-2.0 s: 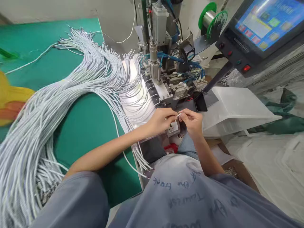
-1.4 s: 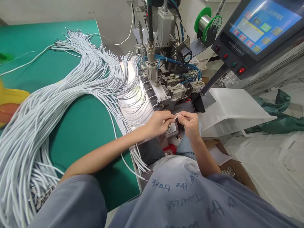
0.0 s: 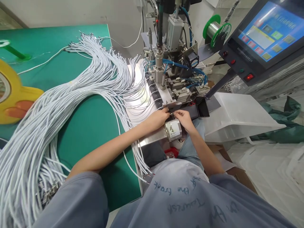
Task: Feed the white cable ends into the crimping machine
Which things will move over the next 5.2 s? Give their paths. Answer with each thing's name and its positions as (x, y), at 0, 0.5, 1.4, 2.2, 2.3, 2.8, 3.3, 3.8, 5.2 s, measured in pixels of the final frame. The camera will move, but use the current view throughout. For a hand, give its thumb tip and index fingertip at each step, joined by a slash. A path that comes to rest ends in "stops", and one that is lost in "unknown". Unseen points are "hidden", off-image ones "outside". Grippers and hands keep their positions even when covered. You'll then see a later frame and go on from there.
white cable: (171, 114) (171, 114) (170, 114) (170, 115) (169, 115) (160, 109) (160, 109) hidden hidden
white cable: hidden hidden hidden hidden hidden hidden (144, 153) (176, 131) (176, 111)
left hand: (163, 117)/(166, 119) (164, 117)/(168, 117) (163, 117)/(164, 119) (160, 120)/(160, 124) (159, 120)/(160, 124) (155, 116)/(157, 115) (157, 116)/(156, 117) (179, 127)/(175, 128) (171, 114)/(176, 115)
right hand: (173, 113)/(173, 114) (173, 114)/(174, 116) (172, 112)/(175, 115) (174, 111)/(176, 115) (173, 110)/(176, 115) (143, 157)/(143, 160) (142, 155)/(146, 155) (168, 133)/(170, 139) (176, 112)/(175, 112)

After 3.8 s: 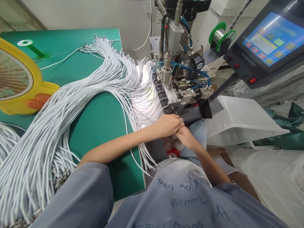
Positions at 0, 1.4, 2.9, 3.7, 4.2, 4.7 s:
white cable: (180, 129) (181, 109) (176, 112) (176, 112) (176, 112) (174, 113)
left hand: (183, 124)/(179, 125) (176, 112)/(180, 114) (171, 114)/(171, 116) (169, 115)/(173, 116) (169, 116)/(172, 116) (164, 114)/(164, 118)
right hand: (172, 130)/(173, 136) (181, 110)/(180, 111) (179, 112)/(177, 113) (178, 110)/(177, 113) (177, 111)/(178, 113) (176, 111)/(179, 115)

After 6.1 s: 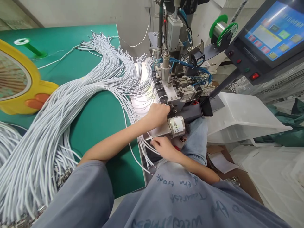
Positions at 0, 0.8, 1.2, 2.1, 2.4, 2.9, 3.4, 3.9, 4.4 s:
white cable: (151, 139) (182, 113) (183, 112) (184, 113) (182, 113) (177, 111) (175, 110) stops
left hand: (163, 111)/(163, 112) (180, 114)/(182, 116) (182, 113)/(183, 115) (179, 115)/(179, 117) (180, 113)/(180, 115) (174, 112)/(171, 116) (171, 112)/(173, 114) (169, 113)/(173, 114) (168, 113)/(168, 116)
right hand: (152, 141)/(155, 148) (186, 111)/(184, 111) (185, 112)/(181, 113) (185, 112)/(184, 118) (185, 112)/(185, 118) (182, 110)/(179, 112) (177, 109)/(177, 111) (177, 109)/(177, 112) (176, 108)/(179, 113)

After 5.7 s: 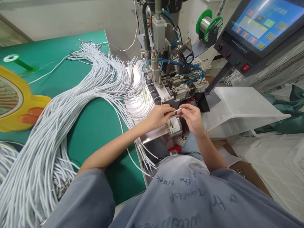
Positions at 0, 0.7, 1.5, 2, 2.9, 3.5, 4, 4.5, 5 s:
white cable: (177, 110) (174, 111) (175, 112) (171, 110) (171, 110) (168, 111) (162, 106) hidden hidden
white cable: hidden hidden hidden hidden hidden hidden hidden (180, 121) (176, 114)
left hand: (174, 112)/(177, 113) (172, 111)/(173, 113) (172, 113)/(172, 115) (167, 112)/(166, 116) (164, 115)/(170, 113) (160, 115)/(161, 118) (156, 112)/(159, 112) (180, 119)/(179, 120) (175, 114)/(178, 116)
right hand: (181, 108)/(180, 108) (176, 110)/(175, 112) (176, 109)/(175, 113) (173, 109)/(173, 111) (171, 109)/(173, 111) (173, 110)/(168, 111) (155, 145)/(157, 149) (174, 125)/(178, 127) (179, 114)/(177, 114)

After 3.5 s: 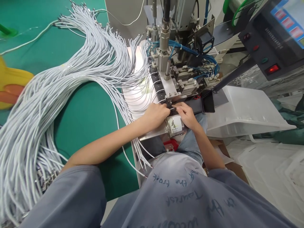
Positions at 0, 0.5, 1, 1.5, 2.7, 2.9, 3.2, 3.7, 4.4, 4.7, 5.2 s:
white cable: (171, 108) (165, 101) hidden hidden hidden hidden hidden hidden hidden hidden hidden
white cable: hidden hidden (184, 122) (181, 114) (179, 110) (179, 110) (179, 109) (176, 108) (175, 108) (174, 109) (171, 107)
left hand: (162, 111)/(162, 115) (157, 107)/(160, 107) (185, 121)/(183, 120) (180, 114)/(183, 117) (177, 112)/(177, 115) (179, 113)/(177, 116) (172, 108)/(173, 113) (170, 110)/(168, 113) (166, 111)/(171, 109) (167, 111)/(171, 110) (164, 112)/(167, 112)
right hand: (177, 108)/(171, 107) (152, 144)/(154, 148) (177, 125)/(180, 128) (184, 115)/(181, 114) (180, 109)/(179, 111) (180, 108)/(176, 109) (180, 110)/(180, 116) (181, 107)/(177, 109) (177, 107)/(176, 109) (176, 106)/(176, 108) (172, 104)/(175, 110)

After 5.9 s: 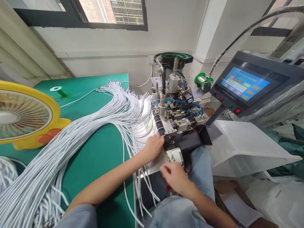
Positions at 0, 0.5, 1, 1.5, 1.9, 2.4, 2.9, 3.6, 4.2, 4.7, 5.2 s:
white cable: hidden (149, 182) (159, 183) (181, 146) (180, 144) (179, 146) (177, 144) (176, 142) (176, 142) (174, 143) (164, 136)
left hand: (157, 143)/(161, 142) (174, 153)/(172, 154) (182, 162)/(178, 164) (178, 147)/(180, 148) (180, 145)/(182, 147) (180, 148)/(178, 152) (175, 145)/(175, 147) (171, 144)/(172, 146) (169, 144)/(173, 144) (166, 145)/(167, 148) (161, 141)/(162, 141)
right hand: (162, 167)/(164, 176) (151, 184)/(149, 190) (157, 178)/(154, 174) (180, 148)/(183, 144) (180, 144)/(178, 144) (179, 145)/(177, 147) (179, 141)/(178, 146) (177, 141)/(178, 142) (177, 141)/(178, 143) (177, 142)/(177, 143) (174, 159)/(174, 164)

